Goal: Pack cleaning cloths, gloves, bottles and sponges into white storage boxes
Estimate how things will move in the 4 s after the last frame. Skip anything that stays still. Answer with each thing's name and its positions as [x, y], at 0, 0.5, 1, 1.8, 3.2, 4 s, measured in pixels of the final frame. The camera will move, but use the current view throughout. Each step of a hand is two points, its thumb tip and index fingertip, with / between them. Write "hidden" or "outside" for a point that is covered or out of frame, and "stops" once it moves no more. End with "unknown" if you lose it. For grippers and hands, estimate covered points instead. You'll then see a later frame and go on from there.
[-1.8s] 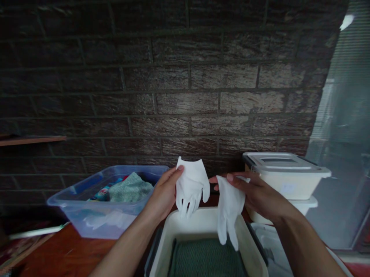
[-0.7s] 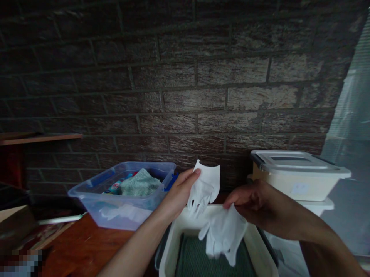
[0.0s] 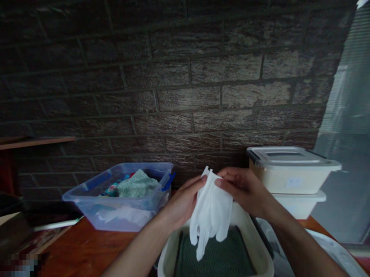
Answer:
white glove: [212, 210] [217, 209] [223, 215] [218, 208] [205, 202] [215, 210]
left hand: [210, 179]/[215, 177] [210, 183]/[213, 178] [212, 185]/[212, 189] [208, 183]/[201, 190] [201, 179]/[200, 172] [208, 181]/[207, 177]
right hand: [217, 184]/[217, 190] [217, 185]/[220, 190] [217, 187]/[221, 194] [227, 181]/[231, 191] [222, 184]/[219, 175] [224, 183]/[225, 175]

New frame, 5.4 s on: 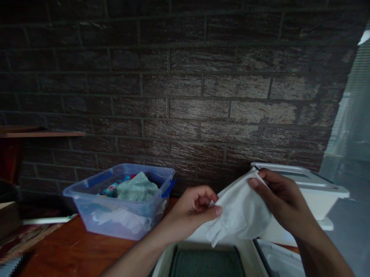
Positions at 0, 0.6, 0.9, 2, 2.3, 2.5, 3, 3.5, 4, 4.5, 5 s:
white glove: [242, 210] [240, 205] [242, 208] [239, 209] [240, 221] [232, 244] [199, 197] [198, 193] [205, 201] [218, 212] [223, 230]
left hand: [225, 210]/[218, 207] [221, 205]/[220, 198] [220, 215]/[221, 213] [229, 240]/[231, 227] [225, 233]/[228, 208] [227, 225]/[225, 219] [197, 177]/[196, 173] [194, 175]/[191, 174] [206, 185]/[198, 186] [212, 189]/[207, 196] [218, 204]/[215, 194]
right hand: [251, 183]/[252, 189] [248, 181]/[247, 187] [247, 179]/[246, 186] [246, 175]/[244, 183] [234, 198]/[233, 205] [220, 212]/[217, 206] [210, 223]/[206, 208] [210, 219]/[206, 220] [222, 210]/[214, 202] [228, 190]/[226, 198] [218, 202]/[219, 209]

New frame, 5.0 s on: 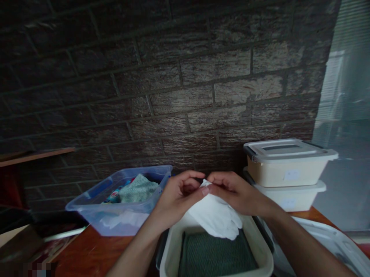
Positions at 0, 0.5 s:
white glove: [215, 213] [207, 210]
left hand: [208, 191]/[206, 182] [208, 177]/[204, 184]
right hand: [207, 189]/[211, 195] [216, 221]/[207, 209]

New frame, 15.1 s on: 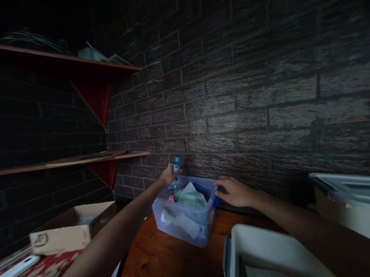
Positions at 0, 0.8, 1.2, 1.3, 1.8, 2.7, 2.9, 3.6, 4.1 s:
blue-capped detergent bottle: [174, 174] [272, 189] [274, 201] [277, 206] [277, 206] [275, 201] [274, 200] [274, 203] [278, 200]
left hand: [186, 165]/[184, 164] [267, 185]/[261, 171] [280, 202]/[279, 191] [281, 203]/[281, 196] [272, 197]/[278, 196] [278, 202]/[281, 197] [276, 200]/[278, 194] [273, 196]/[277, 193] [281, 206]/[281, 191]
right hand: [217, 193]/[212, 187] [275, 214]/[261, 195] [282, 229]/[265, 210] [285, 234]/[265, 213] [281, 227]/[267, 218] [283, 233]/[269, 215] [280, 227]/[265, 214] [279, 223]/[265, 214] [283, 225]/[272, 215]

